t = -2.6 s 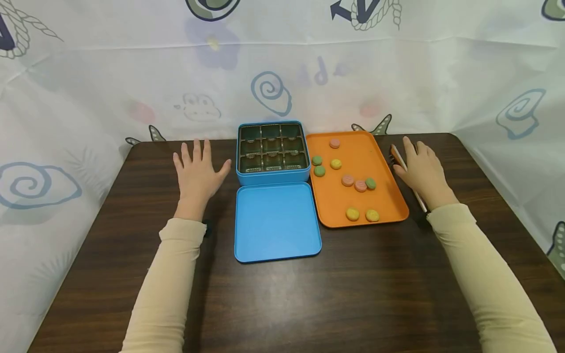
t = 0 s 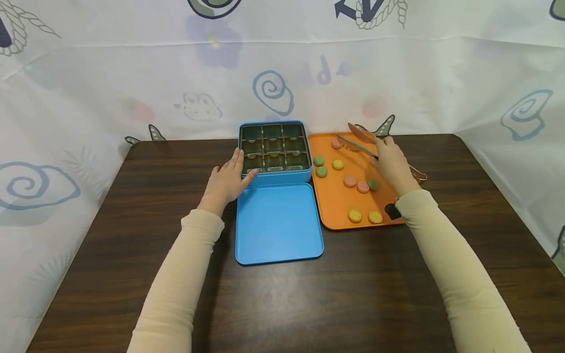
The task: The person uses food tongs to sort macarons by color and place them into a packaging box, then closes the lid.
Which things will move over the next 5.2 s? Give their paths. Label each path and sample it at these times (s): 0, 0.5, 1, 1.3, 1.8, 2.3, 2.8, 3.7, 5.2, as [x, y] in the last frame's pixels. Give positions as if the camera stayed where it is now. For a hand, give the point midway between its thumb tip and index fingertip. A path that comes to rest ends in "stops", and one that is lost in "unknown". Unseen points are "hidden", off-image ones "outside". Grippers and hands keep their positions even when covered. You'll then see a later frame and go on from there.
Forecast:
metal food tongs: [374, 150] [362, 152] [359, 151] [359, 152] [362, 149] [354, 138] [324, 136] [314, 139] [364, 156]
pink macaron: [336, 144] [336, 144] [336, 143] [335, 142] [338, 137] [326, 122] [314, 128] [290, 140] [290, 140]
right hand: [364, 149] [353, 153] [350, 154] [349, 153] [353, 150] [344, 137] [316, 138] [307, 139] [353, 157]

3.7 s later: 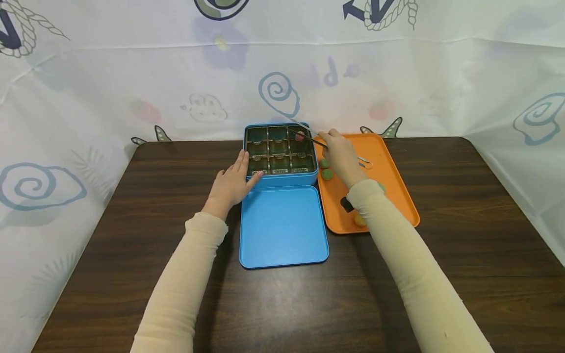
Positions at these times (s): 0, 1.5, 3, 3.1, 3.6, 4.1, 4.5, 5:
metal food tongs: [320, 141] [371, 159] [375, 169] [376, 170] [378, 165] [374, 151] [356, 145] [334, 149]
right hand: [313, 141] [359, 160] [364, 171] [364, 171] [367, 168] [363, 153] [344, 147] [324, 152]

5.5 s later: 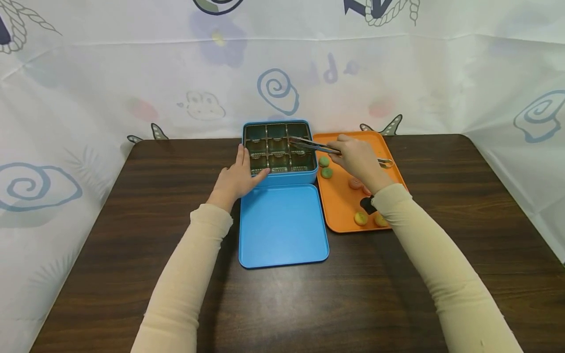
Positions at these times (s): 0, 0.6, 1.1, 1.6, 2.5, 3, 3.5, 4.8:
metal food tongs: [332, 149] [335, 147] [356, 147] [362, 156] [363, 158] [363, 160] [363, 157] [364, 165]
right hand: [320, 153] [323, 147] [343, 146] [351, 158] [351, 160] [352, 161] [351, 158] [351, 166]

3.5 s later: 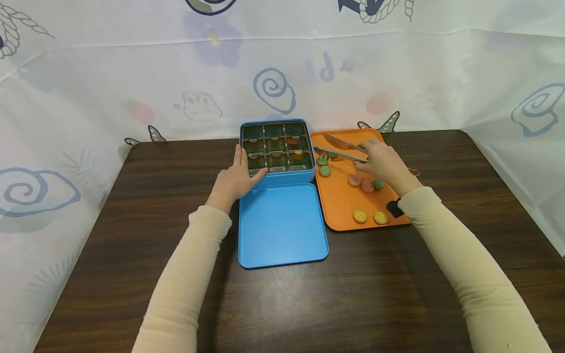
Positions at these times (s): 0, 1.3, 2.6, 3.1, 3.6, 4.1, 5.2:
metal food tongs: [360, 155] [361, 163] [360, 160] [367, 153] [357, 149] [341, 158] [349, 160]
green macaron: [322, 161] [322, 161] [325, 157] [331, 145] hidden hidden [300, 168]
right hand: [349, 157] [349, 165] [347, 163] [354, 155] [343, 151] [328, 160] [335, 161]

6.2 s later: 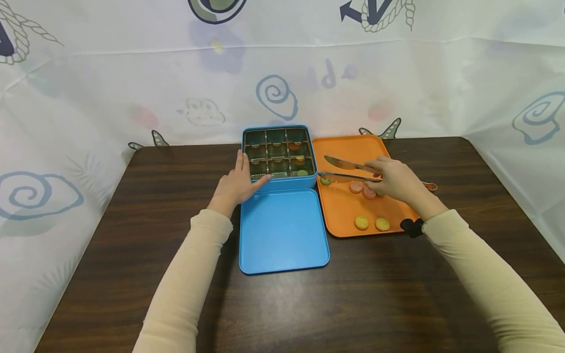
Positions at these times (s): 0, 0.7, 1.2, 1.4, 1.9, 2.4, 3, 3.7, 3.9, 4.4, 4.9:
metal food tongs: [370, 175] [369, 175] [368, 175] [369, 176] [377, 169] [377, 148] [333, 132] [308, 139] [306, 140] [311, 141] [347, 149]
green macaron: [326, 179] [326, 179] [327, 172] [327, 173] [335, 164] [334, 138] [296, 122] [278, 132] [278, 134] [277, 146] [277, 146]
right hand: [357, 176] [356, 176] [355, 177] [355, 176] [364, 170] [363, 149] [321, 133] [298, 141] [296, 141] [300, 140] [332, 147]

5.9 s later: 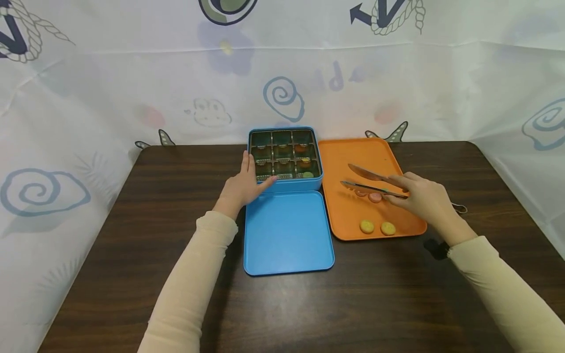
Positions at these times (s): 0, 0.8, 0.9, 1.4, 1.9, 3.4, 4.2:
metal food tongs: [395, 187] [397, 193] [397, 193] [395, 193] [401, 182] [332, 152] [316, 155]
pink macaron: [361, 191] [361, 188] [361, 188] [358, 186] [361, 171] [298, 145] [286, 149]
right hand: [379, 190] [384, 195] [384, 195] [381, 195] [385, 183] [317, 152] [304, 155]

